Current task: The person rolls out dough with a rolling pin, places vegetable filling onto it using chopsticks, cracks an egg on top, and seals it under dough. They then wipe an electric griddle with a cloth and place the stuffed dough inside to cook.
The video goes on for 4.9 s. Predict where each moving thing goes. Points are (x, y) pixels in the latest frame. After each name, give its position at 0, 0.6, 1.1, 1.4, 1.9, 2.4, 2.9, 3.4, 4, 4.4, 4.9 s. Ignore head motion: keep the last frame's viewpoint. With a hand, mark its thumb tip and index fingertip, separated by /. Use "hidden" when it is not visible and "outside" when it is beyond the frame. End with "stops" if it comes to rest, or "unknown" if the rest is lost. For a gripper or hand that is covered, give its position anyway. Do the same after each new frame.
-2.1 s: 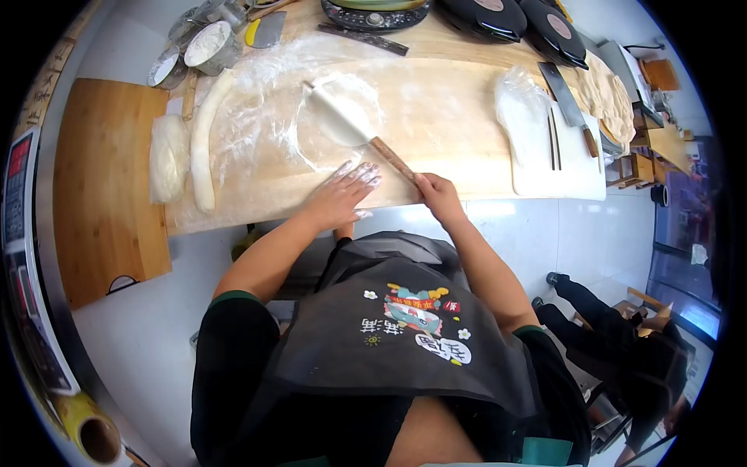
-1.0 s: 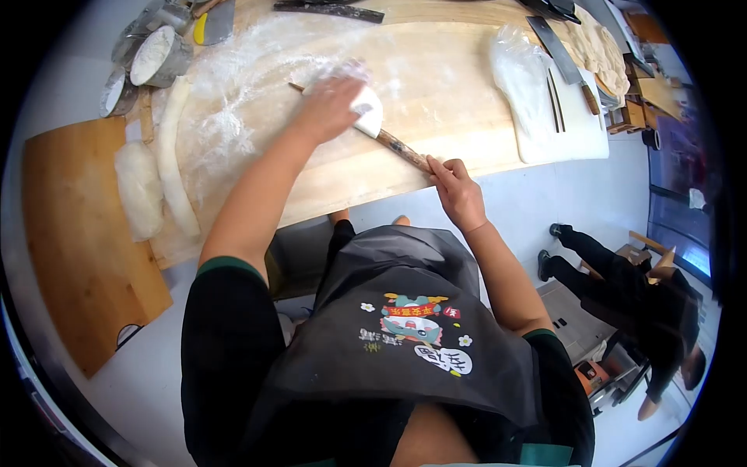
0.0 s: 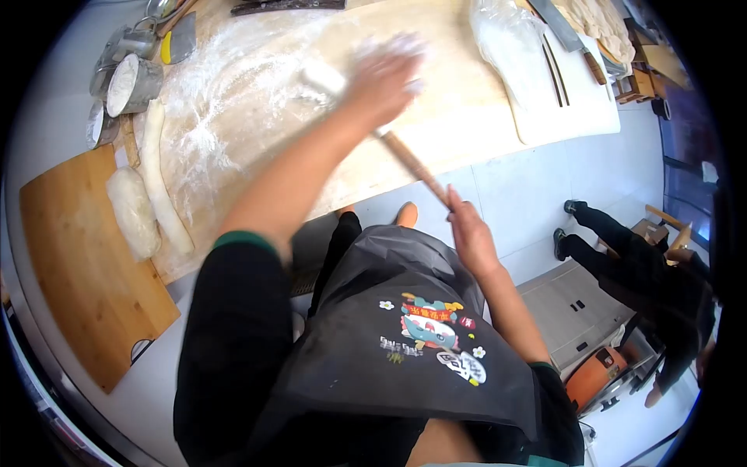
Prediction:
wooden rolling pin: (381, 131) (359, 105) (410, 71) (394, 96) (341, 147) (358, 103) (412, 125) (330, 127) (350, 152) (366, 121) (437, 116)
round dough sheet: (337, 90) (355, 79) (378, 33) (365, 60) (329, 102) (349, 84) (382, 77) (353, 89) (346, 97) (356, 91) (423, 76)
left hand: (419, 83)/(421, 49) (295, 97)/(304, 109) (358, 125)/(360, 81) (265, 87)/(241, 68) (319, 163)/(326, 125) (343, 63)/(342, 39) (467, 90)/(472, 61) (290, 106)/(302, 108) (311, 163)/(325, 130) (348, 76)/(348, 51) (511, 115)/(524, 86)
right hand: (454, 219)/(452, 190) (424, 187)/(413, 156) (464, 143)/(446, 134) (459, 149)/(445, 139) (415, 210)/(407, 182) (450, 152)/(433, 123) (460, 218)/(460, 185) (377, 206)/(372, 172) (446, 221)/(426, 192) (427, 193)/(417, 161) (459, 210)/(463, 177)

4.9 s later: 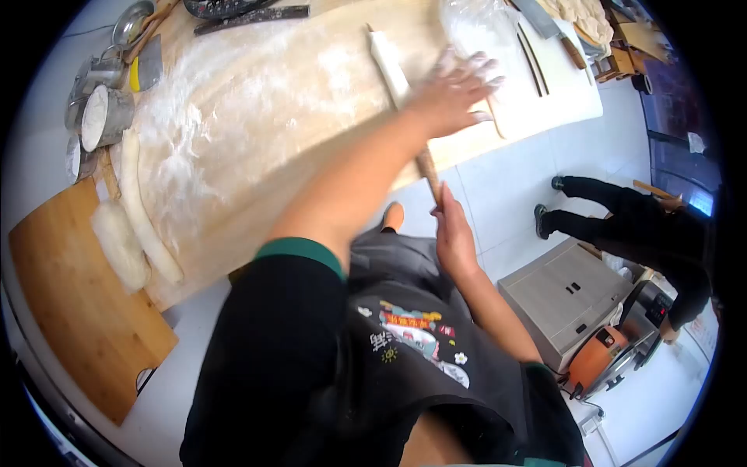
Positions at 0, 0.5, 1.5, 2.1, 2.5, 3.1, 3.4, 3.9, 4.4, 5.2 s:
wooden rolling pin: (412, 121) (326, 123) (348, 112) (413, 119) (329, 113) (342, 156) (373, 95) (389, 131) (305, 152) (338, 164)
round dough sheet: (394, 82) (334, 98) (336, 92) (384, 60) (349, 85) (344, 91) (369, 75) (363, 93) (328, 106) (323, 110)
left hand: (489, 114)/(501, 82) (275, 123)/(284, 131) (349, 52)/(344, 28) (466, 87)/(472, 57) (285, 101)/(292, 106) (319, 165)/(333, 128) (378, 43)/(375, 23) (455, 96)/(458, 62) (262, 115)/(269, 116) (315, 149)/(320, 115)
right hand: (442, 216)/(444, 182) (398, 194)/(384, 162) (435, 175)/(421, 144) (449, 212)/(451, 178) (387, 187)/(383, 154) (432, 219)/(413, 192) (459, 157)/(440, 126) (441, 218)/(439, 185) (350, 223)/(347, 188) (447, 216)/(420, 189)

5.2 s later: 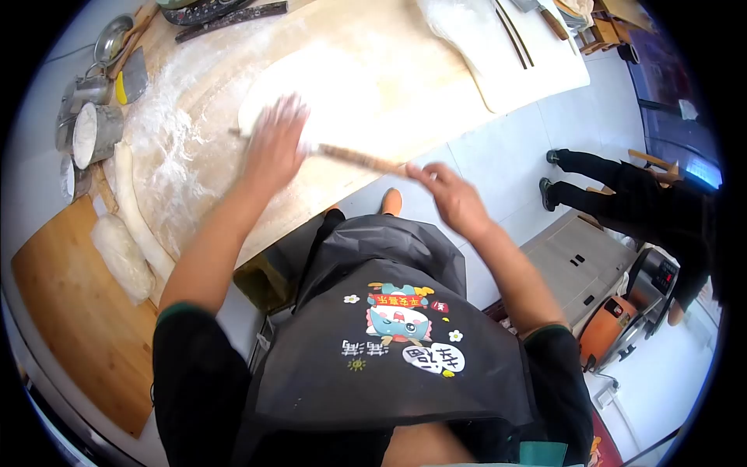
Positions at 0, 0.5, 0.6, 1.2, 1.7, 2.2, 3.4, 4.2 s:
wooden rolling pin: (329, 151) (309, 173) (349, 143) (285, 148) (325, 154) (318, 129) (341, 122) (302, 140)
round dough sheet: (309, 99) (299, 140) (321, 102) (313, 105) (308, 110) (309, 105) (326, 90) (303, 115)
left hand: (305, 139)/(307, 105) (309, 152)/(310, 114) (392, 94)/(393, 58) (243, 131)/(257, 133) (307, 154)/(311, 119) (302, 80)/(299, 51) (270, 68)/(285, 67) (299, 129)/(299, 96)
right hand: (443, 192)/(413, 168) (387, 238)/(370, 205) (417, 218)/(409, 184) (359, 210)/(343, 177) (434, 198)/(404, 176) (408, 185)/(387, 152) (446, 154)/(420, 133) (383, 196)/(366, 163)

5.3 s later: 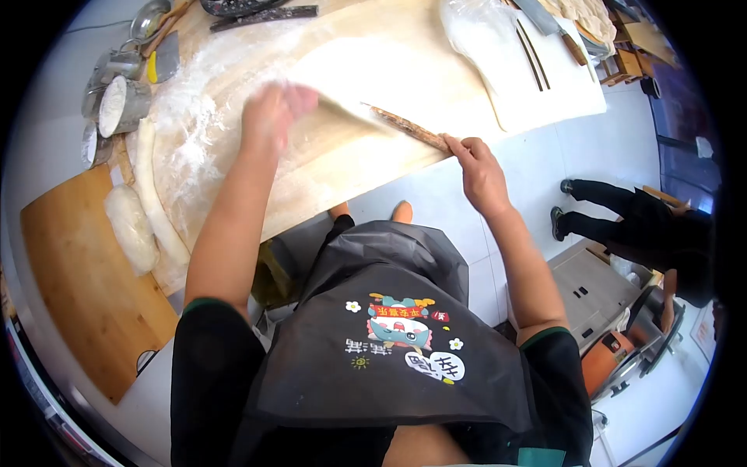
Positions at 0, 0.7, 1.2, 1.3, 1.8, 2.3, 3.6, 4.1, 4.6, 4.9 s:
wooden rolling pin: (371, 114) (368, 107) (419, 124) (413, 122) (366, 102) (354, 167) (336, 140) (383, 119) (375, 119) (326, 155)
round dough sheet: (356, 84) (360, 89) (408, 77) (408, 67) (362, 90) (357, 100) (369, 97) (376, 85) (366, 85) (328, 115)
left hand: (285, 85)/(299, 85) (363, 54)/(361, 32) (502, 116)/(516, 87) (468, 121)/(473, 90) (308, 110)/(312, 119) (306, 179)/(323, 146) (296, 102)/(301, 103) (379, 63)/(369, 42) (359, 76)/(359, 51) (322, 169)/(337, 132)
right hand: (469, 162)/(448, 138) (458, 161)/(436, 133) (447, 227)/(450, 189) (433, 226)/(439, 189) (444, 173)/(428, 147) (452, 234)/(432, 206) (371, 227)/(371, 186) (483, 173)/(463, 149) (477, 168)/(452, 140) (395, 224)/(388, 189)

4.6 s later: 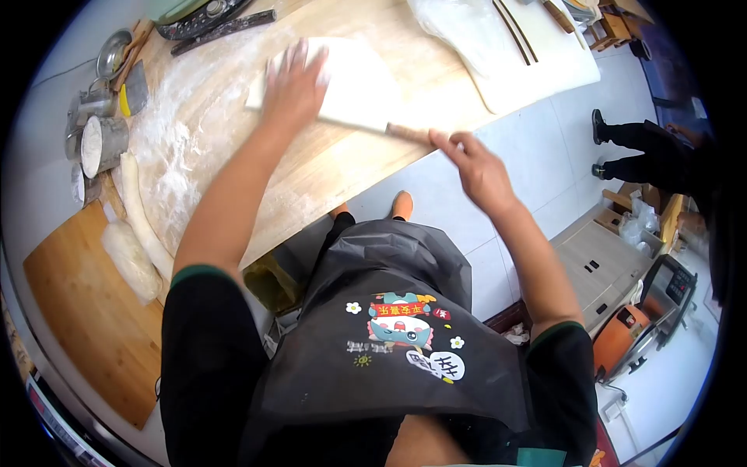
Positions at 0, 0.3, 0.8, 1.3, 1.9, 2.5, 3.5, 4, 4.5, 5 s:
wooden rolling pin: (351, 119) (306, 164) (377, 122) (359, 100) (369, 68) (360, 146) (360, 146) hidden hidden hidden
round dough sheet: (336, 85) (303, 122) (382, 79) (336, 93) (293, 90) (294, 124) (294, 124) (294, 124) hidden hidden
round dough sheet: hidden hidden hidden hidden hidden (385, 436) (392, 449) (424, 458) (431, 453) (422, 460)
round bamboo tray: hidden hidden hidden hidden (351, 457) (351, 457) (399, 453) outside outside outside
pair of wooden chopsticks: (516, 33) (516, 33) (516, 33) (516, 33) (516, 33) (516, 33) (615, 81) (295, 435) (313, 413) (310, 410)
left hand: (326, 77)/(324, 50) (303, 181)/(311, 141) (388, 72)/(381, 41) (283, 121)/(296, 128) (319, 251)/(323, 233) (382, 318)/(383, 307) (426, 427)/(411, 417) (464, 424)/(447, 422) (488, 412)/(479, 408) (478, 415)/(470, 409)
right hand: (466, 159)/(435, 133) (386, 228)/(373, 193) (442, 217)/(433, 178) (450, 167)/(434, 139) (500, 128)/(470, 121) (532, 73)/(516, 59) (545, 28)/(539, 15) (286, 464)/(288, 451) (308, 426)/(309, 415) (296, 419)/(303, 413)

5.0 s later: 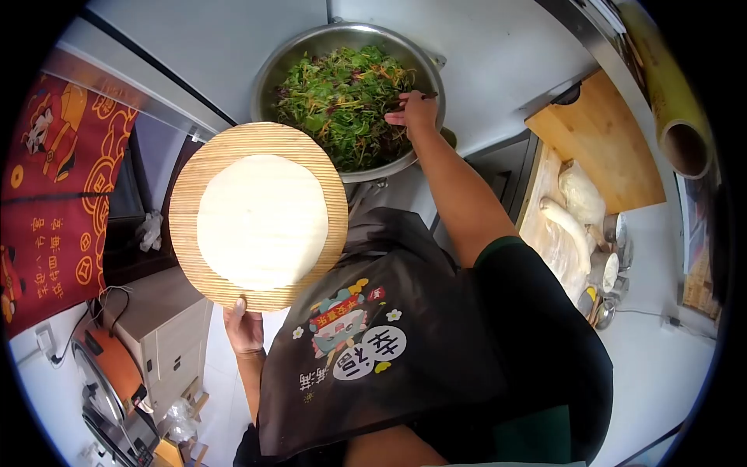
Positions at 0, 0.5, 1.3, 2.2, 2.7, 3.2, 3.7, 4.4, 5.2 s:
round dough sheet: (263, 222) (263, 224) (278, 218) (337, 169) (328, 156) (334, 144) (330, 137) (335, 134) (341, 138)
round bamboo tray: (258, 216) (260, 218) (274, 220) (322, 187) (314, 167) (332, 152) (327, 141) (328, 134) (335, 134)
pair of wooden chopsticks: (394, 107) (391, 107) (415, 89) (371, 83) (411, 75) (430, 95) (442, 91) (402, 119) (429, 87)
clump of green vegetable filling: hidden hidden (356, 99) (330, 148) (319, 134) (326, 130) (322, 125) (327, 124) (332, 127)
left hand: (241, 302)/(235, 277) (245, 309)/(237, 284) (262, 300)/(254, 274) (312, 231)/(307, 208) (304, 220)/(299, 199) (307, 215)/(304, 193) (303, 209)/(300, 186) (308, 207)/(304, 184) (303, 218)/(301, 192)
right hand: (412, 90)/(402, 98) (411, 94)/(397, 98) (434, 78)/(420, 78) (366, 60)/(355, 77) (438, 43)/(416, 55) (456, 67)/(439, 80) (483, 61)/(462, 73) (418, 114)/(408, 111) (470, 82)/(453, 85)

